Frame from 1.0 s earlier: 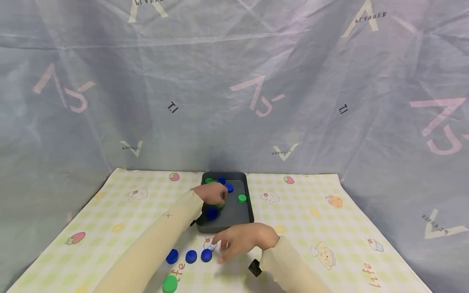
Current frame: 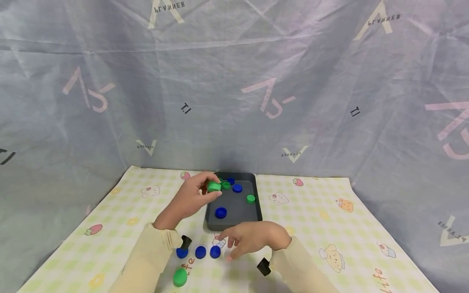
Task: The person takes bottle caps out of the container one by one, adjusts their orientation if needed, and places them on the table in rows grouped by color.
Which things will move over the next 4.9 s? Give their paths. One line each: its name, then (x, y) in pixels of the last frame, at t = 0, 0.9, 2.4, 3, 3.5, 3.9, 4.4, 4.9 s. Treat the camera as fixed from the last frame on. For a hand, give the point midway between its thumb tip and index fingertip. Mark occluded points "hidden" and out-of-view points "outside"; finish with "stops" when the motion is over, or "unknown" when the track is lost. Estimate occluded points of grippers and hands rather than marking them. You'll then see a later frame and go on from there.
green bottle cap: (214, 187) (211, 185) (200, 270) stops
left hand: (220, 188) (214, 185) (205, 185) (217, 193) (226, 205) (221, 208) (219, 209) (223, 204)
right hand: (223, 251) (218, 217) (198, 276) (198, 274) (221, 261) (229, 249) stops

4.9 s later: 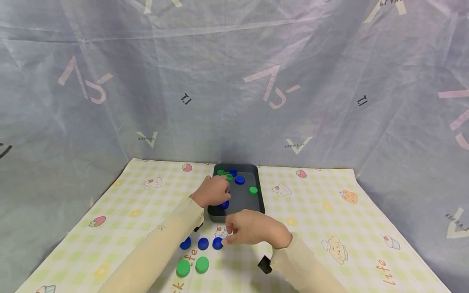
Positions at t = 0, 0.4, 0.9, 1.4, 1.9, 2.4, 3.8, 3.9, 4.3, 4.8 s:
small blue bottle cap: hidden (221, 177) (196, 167) (208, 174) (217, 183) (230, 181) (229, 240) (229, 240) (230, 241) (232, 243)
left hand: (225, 197) (218, 181) (196, 170) (208, 185) (221, 189) (229, 188) (215, 190) (215, 191) (215, 192) (219, 191)
right hand: (228, 241) (228, 240) (225, 240) (221, 223) (229, 192) (234, 183) (231, 240) stops

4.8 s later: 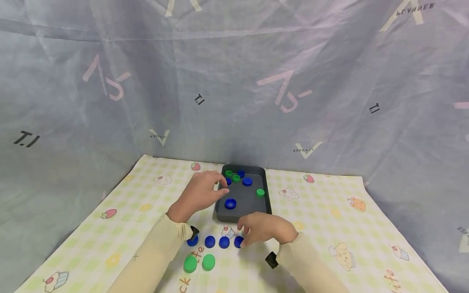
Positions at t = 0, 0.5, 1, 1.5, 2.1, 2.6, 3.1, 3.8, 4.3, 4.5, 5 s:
large blue bottle cap: (230, 203) (230, 203) (233, 204) (235, 196) (229, 172) (225, 178) (225, 180) (234, 191) (239, 200) (244, 207) (259, 246)
left hand: (228, 191) (236, 188) (237, 203) (239, 199) (232, 181) (227, 186) (229, 186) (235, 188) (241, 194) (237, 190) (231, 192)
right hand: (241, 240) (243, 236) (245, 237) (246, 238) (240, 241) (235, 239) (233, 225) (234, 194) (235, 202) (241, 211) (257, 242)

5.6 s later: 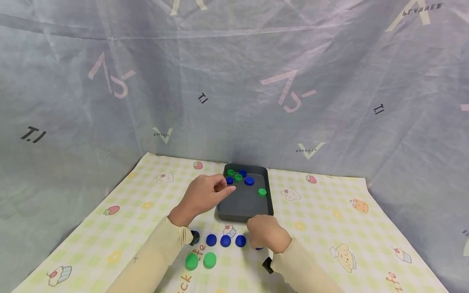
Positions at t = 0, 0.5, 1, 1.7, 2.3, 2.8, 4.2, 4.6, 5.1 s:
green bottle cap: (238, 177) (238, 177) (238, 177) hidden hidden (245, 180) (224, 190) (229, 198) (229, 216)
left hand: (230, 192) (231, 189) (237, 174) (239, 184) (241, 189) (241, 183) (226, 193) (235, 195) (229, 192)
right hand: (257, 242) (253, 244) (243, 244) (241, 246) (240, 247) (241, 245) (235, 204) (230, 200) (226, 219)

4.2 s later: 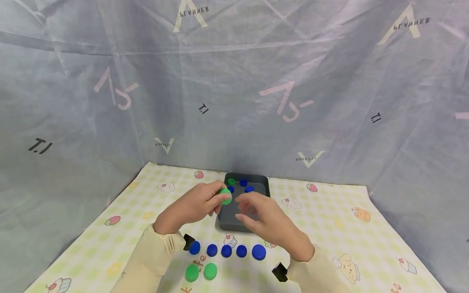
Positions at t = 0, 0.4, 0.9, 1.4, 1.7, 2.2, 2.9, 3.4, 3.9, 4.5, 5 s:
green bottle cap: (225, 196) (230, 204) (231, 223) (226, 268) (227, 271) stops
green bottle cap: (263, 200) (263, 200) (263, 200) (263, 200) (263, 200) (263, 200) (263, 200) (263, 200) hidden hidden (256, 190)
left hand: (228, 200) (236, 202) (231, 199) (225, 200) (226, 202) (226, 199) (246, 178) (261, 196) (265, 209) (261, 214) (259, 193)
right hand: (236, 211) (231, 207) (227, 227) (228, 272) (229, 278) (228, 277) (237, 263) (241, 264) (239, 263) (237, 264) (242, 258)

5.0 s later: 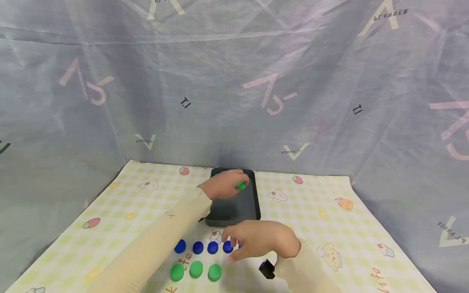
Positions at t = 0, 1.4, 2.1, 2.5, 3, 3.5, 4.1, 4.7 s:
green bottle cap: (241, 186) (211, 184) (220, 190) (224, 193) (227, 226) (229, 268) (229, 271) (235, 274)
left hand: (244, 188) (220, 185) (223, 189) (227, 192) (203, 173) (203, 178) (206, 180) (213, 177)
right hand: (226, 255) (220, 217) (224, 194) (224, 197) (226, 232) (237, 267) (237, 272) (240, 257)

